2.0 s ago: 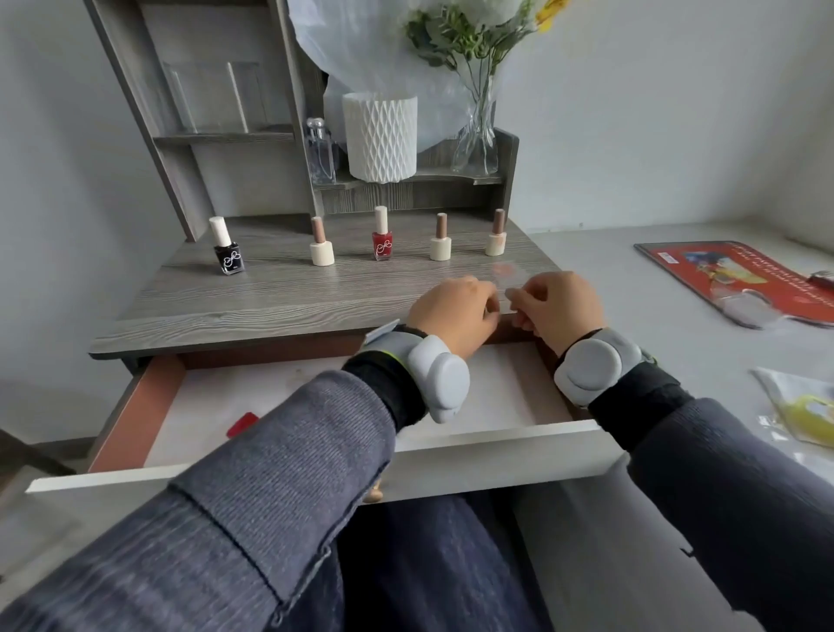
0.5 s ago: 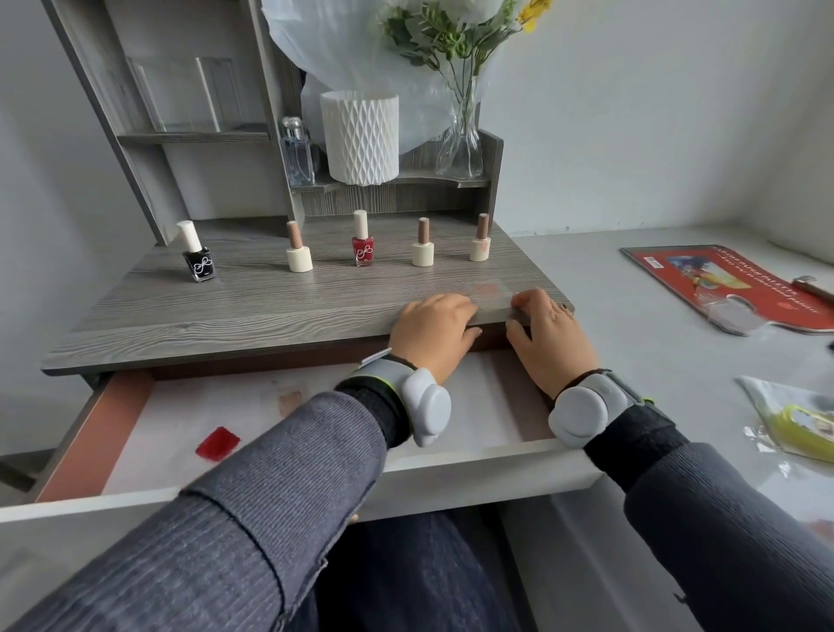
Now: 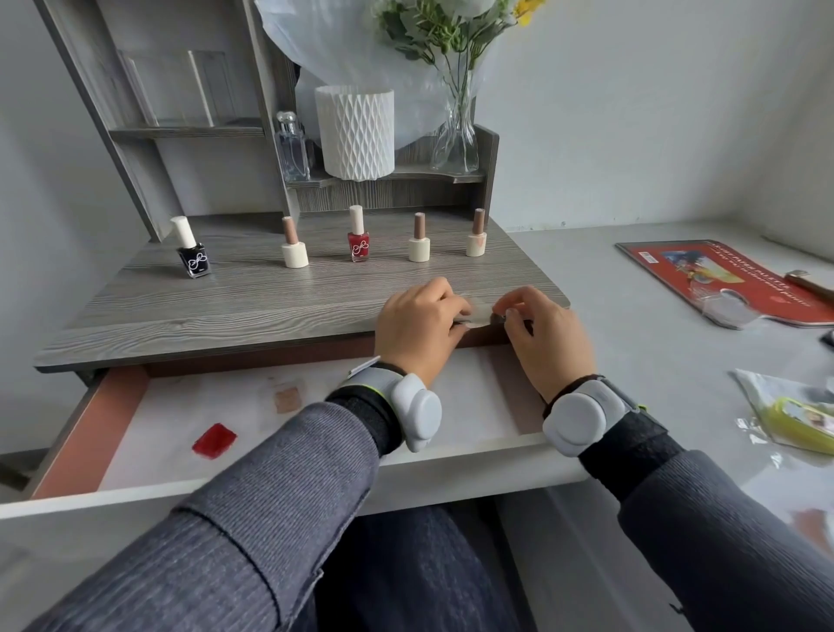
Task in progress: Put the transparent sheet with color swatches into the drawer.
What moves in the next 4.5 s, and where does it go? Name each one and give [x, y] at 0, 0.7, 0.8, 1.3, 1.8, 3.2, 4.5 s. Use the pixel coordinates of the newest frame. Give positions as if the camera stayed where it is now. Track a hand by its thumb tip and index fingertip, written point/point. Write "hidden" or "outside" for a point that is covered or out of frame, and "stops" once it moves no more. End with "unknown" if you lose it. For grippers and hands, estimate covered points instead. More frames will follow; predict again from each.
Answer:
transparent sheet with color swatch: [480, 313] [477, 332] [476, 334] [454, 364] [446, 389] hidden hidden
white drawer with wooden knob: [373, 485] [373, 485] [373, 485] [373, 485] [373, 485] [325, 512] [335, 438]
left hand: [459, 335]/[461, 321] [461, 343]/[460, 345] [456, 343]/[459, 344] [422, 354]/[416, 354] [416, 374]/[406, 376] [334, 428]/[290, 459] [314, 407]/[327, 390]
right hand: [513, 308]/[500, 307] [492, 325]/[491, 336] [491, 333]/[490, 337] [484, 369]/[487, 372] [491, 387]/[491, 386] [324, 413]/[356, 440] [331, 414]/[331, 391]

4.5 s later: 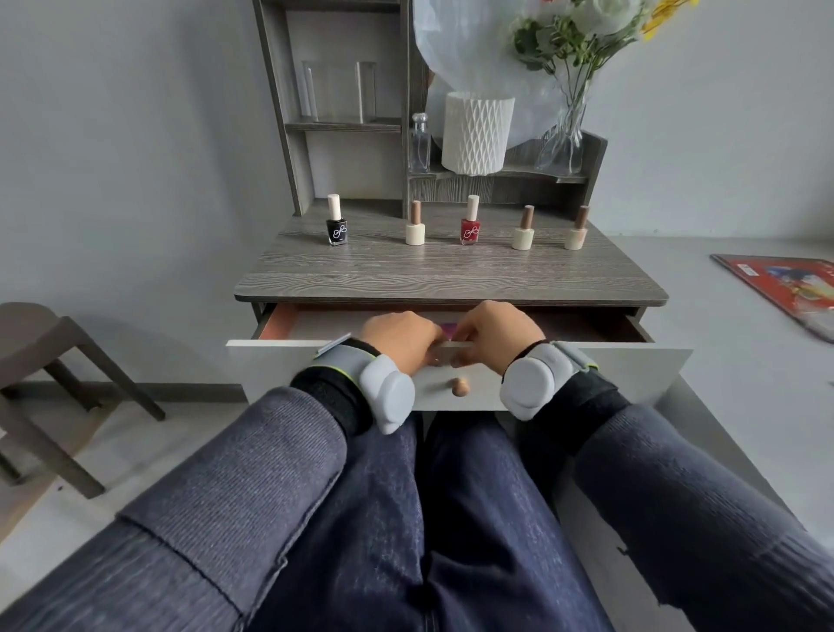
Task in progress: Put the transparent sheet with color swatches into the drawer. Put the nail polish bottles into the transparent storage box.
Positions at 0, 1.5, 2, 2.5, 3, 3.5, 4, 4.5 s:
white drawer with wooden knob: [459, 377] [454, 333] [452, 327] stops
left hand: [440, 352]/[448, 342] [419, 299]/[423, 286] [407, 282]/[422, 276] [411, 290]/[419, 284] [447, 266]/[418, 277] [394, 177]/[371, 191] [333, 90]/[335, 111] [322, 52]/[290, 53]
right hand: [452, 360]/[451, 343] [478, 336]/[491, 293] [479, 326]/[496, 290] [463, 306]/[491, 296] [483, 262]/[495, 276] [437, 177]/[449, 198] [382, 86]/[367, 93] [353, 54]/[392, 66]

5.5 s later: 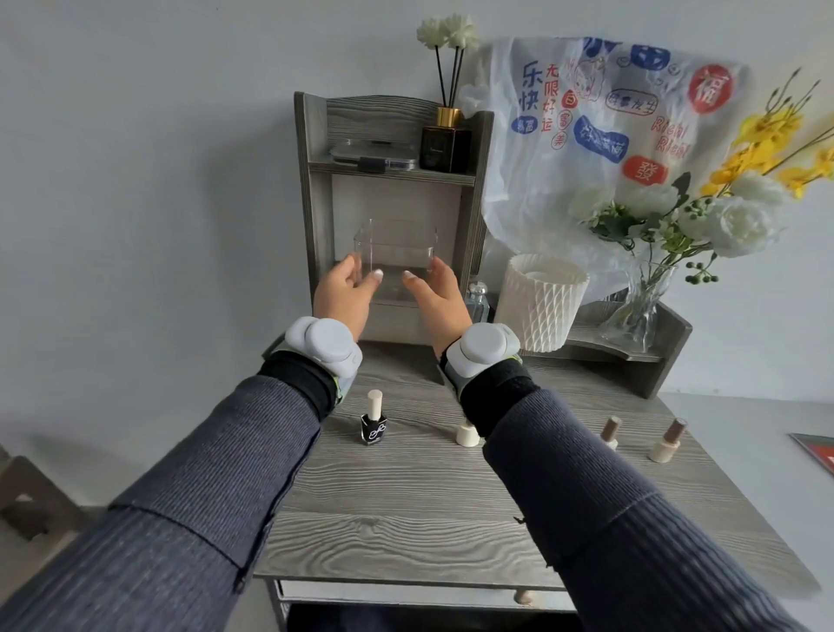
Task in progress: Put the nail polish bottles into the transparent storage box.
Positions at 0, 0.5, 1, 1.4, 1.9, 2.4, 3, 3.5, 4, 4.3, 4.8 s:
transparent storage box: [396, 258] [409, 303] [424, 372] [430, 455] [418, 481] [425, 483] [419, 484] [426, 471] [423, 473] [424, 481] [432, 469]
black nail polish bottle with white cap: [373, 421] [373, 421] [373, 421] [373, 421] [373, 421] [373, 421] [374, 419] [407, 403] [402, 454] [400, 496] [419, 484]
left hand: [378, 273]/[371, 277] [403, 328]/[363, 280] [365, 359]/[377, 363] [361, 406]/[374, 417] [357, 525]/[379, 437] [426, 545]/[381, 435] [422, 538]/[383, 431] [424, 529]/[382, 440] [423, 530]/[384, 442] [435, 542]/[392, 444] [434, 524]/[396, 440]
right hand: [405, 272]/[431, 258] [440, 286]/[452, 304] [465, 372]/[473, 351] [471, 435]/[477, 443] [450, 451]/[467, 467] [403, 407]/[400, 378] [384, 392]/[378, 388] [417, 353]/[423, 354] [393, 387]/[411, 385] [390, 429]/[402, 429] [431, 391]/[437, 398]

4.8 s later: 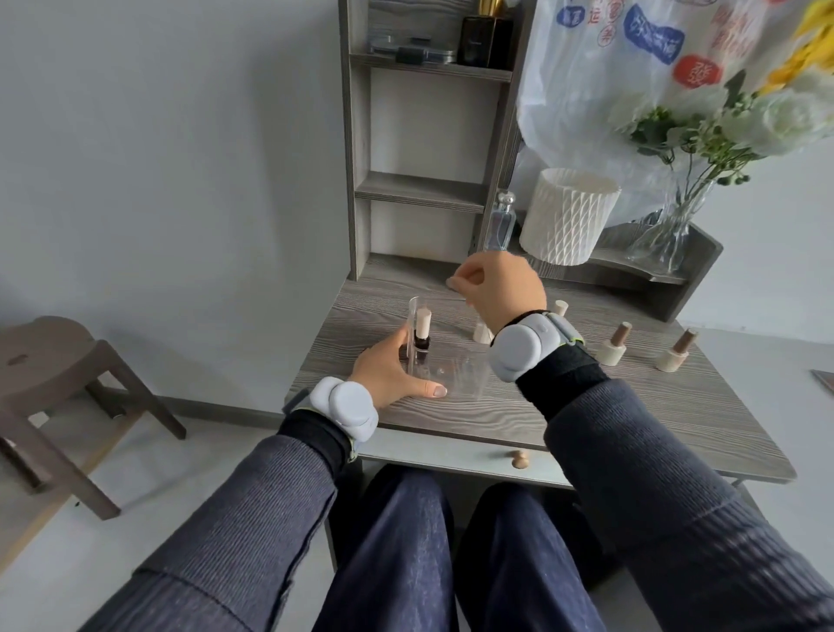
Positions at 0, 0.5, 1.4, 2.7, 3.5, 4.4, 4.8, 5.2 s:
transparent storage box: [448, 354] [453, 351] [454, 350] [466, 346] [487, 335] [504, 340] [513, 346] [516, 347]
cream nail polish bottle with brown cap: [482, 331] [489, 322] [485, 272] [582, 348] stops
red nail polish bottle with white cap: [559, 310] [559, 310] [559, 310] [559, 310] [556, 327] [531, 291] [510, 320] [516, 323]
left hand: [446, 391]/[418, 328] [453, 387]/[418, 317] [453, 388]/[416, 319] [470, 378]/[435, 331] [494, 369]/[453, 315] [504, 375]/[477, 317] [520, 380]/[492, 323] [524, 380]/[494, 327]
right hand: [452, 279]/[457, 287] [504, 308]/[487, 304] [501, 239]/[501, 243] [467, 298]/[470, 310] [565, 306]/[553, 297] [535, 265]/[530, 262] [504, 302]/[503, 296] [512, 300]/[510, 292]

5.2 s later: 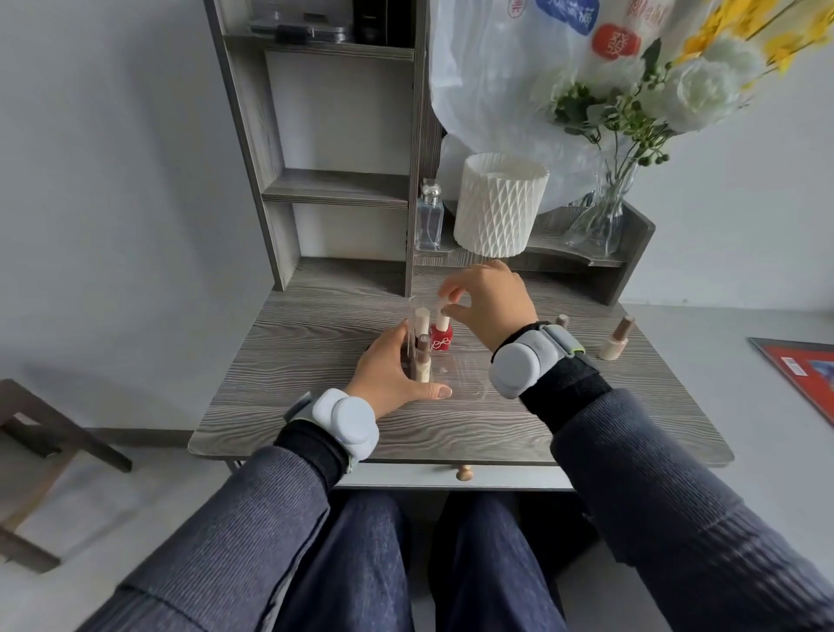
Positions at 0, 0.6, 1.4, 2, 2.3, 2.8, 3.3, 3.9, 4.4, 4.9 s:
transparent storage box: [450, 353] [465, 348] [490, 349] [495, 352] [496, 351] [506, 350] [521, 345] stops
red nail polish bottle with white cap: [442, 331] [494, 329] stops
cream nail polish bottle with brown cap: [560, 323] [560, 323] [557, 289] [512, 328] [507, 334] [516, 335] stops
cream nail polish bottle with brown cap: [615, 341] [615, 341] [615, 341] [615, 341] [615, 341] [614, 344] [614, 347] [604, 326] [551, 328] [542, 359]
left hand: [457, 391]/[428, 332] [464, 387]/[437, 326] [489, 390]/[462, 329] [496, 390]/[470, 334] [497, 391]/[469, 332] [514, 389]/[463, 329] [530, 387]/[475, 322] [528, 386]/[477, 322] [527, 384]/[475, 319] [523, 385]/[470, 317]
right hand: [443, 303]/[440, 293] [537, 308]/[543, 288] [569, 270]/[564, 263] [522, 299]/[512, 298] [511, 316]/[509, 307] [553, 302]/[552, 295] [623, 327]/[619, 306] [620, 301]/[613, 294] [554, 296]/[556, 299] [541, 332]/[544, 328]

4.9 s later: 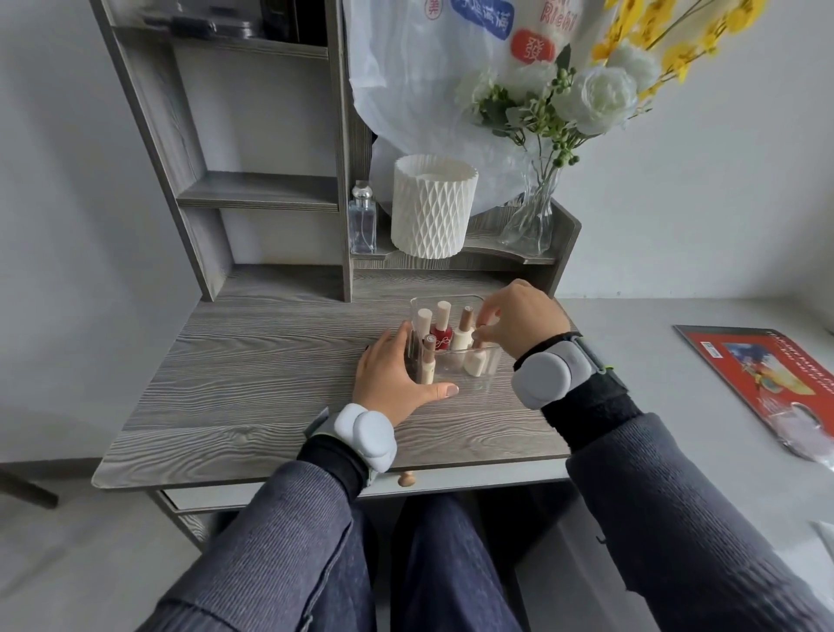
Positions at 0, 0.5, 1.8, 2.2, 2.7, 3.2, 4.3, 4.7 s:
transparent storage box: [455, 348] [450, 347] [434, 350] stops
cream nail polish bottle with brown cap: [478, 358] [471, 358] [457, 358] stops
clear box lid with dark latch: [201, 22] [201, 22] [201, 22] [201, 22] [226, 25] [226, 37] [324, 83] [408, 169]
left hand: [458, 386]/[407, 320] [454, 387]/[412, 327] [278, 176]/[282, 137] [216, 55]/[238, 66] [204, 58]/outside [177, 34]/[204, 6] [299, 73]/[324, 67] [375, 173]/[403, 160]
right hand: [474, 332]/[478, 328] [470, 330]/[469, 325] [326, 158]/[323, 163] [264, 58]/[268, 14] [250, 61]/outside [250, 36]/[235, 13] [355, 45]/[357, 71] [440, 142]/[439, 149]

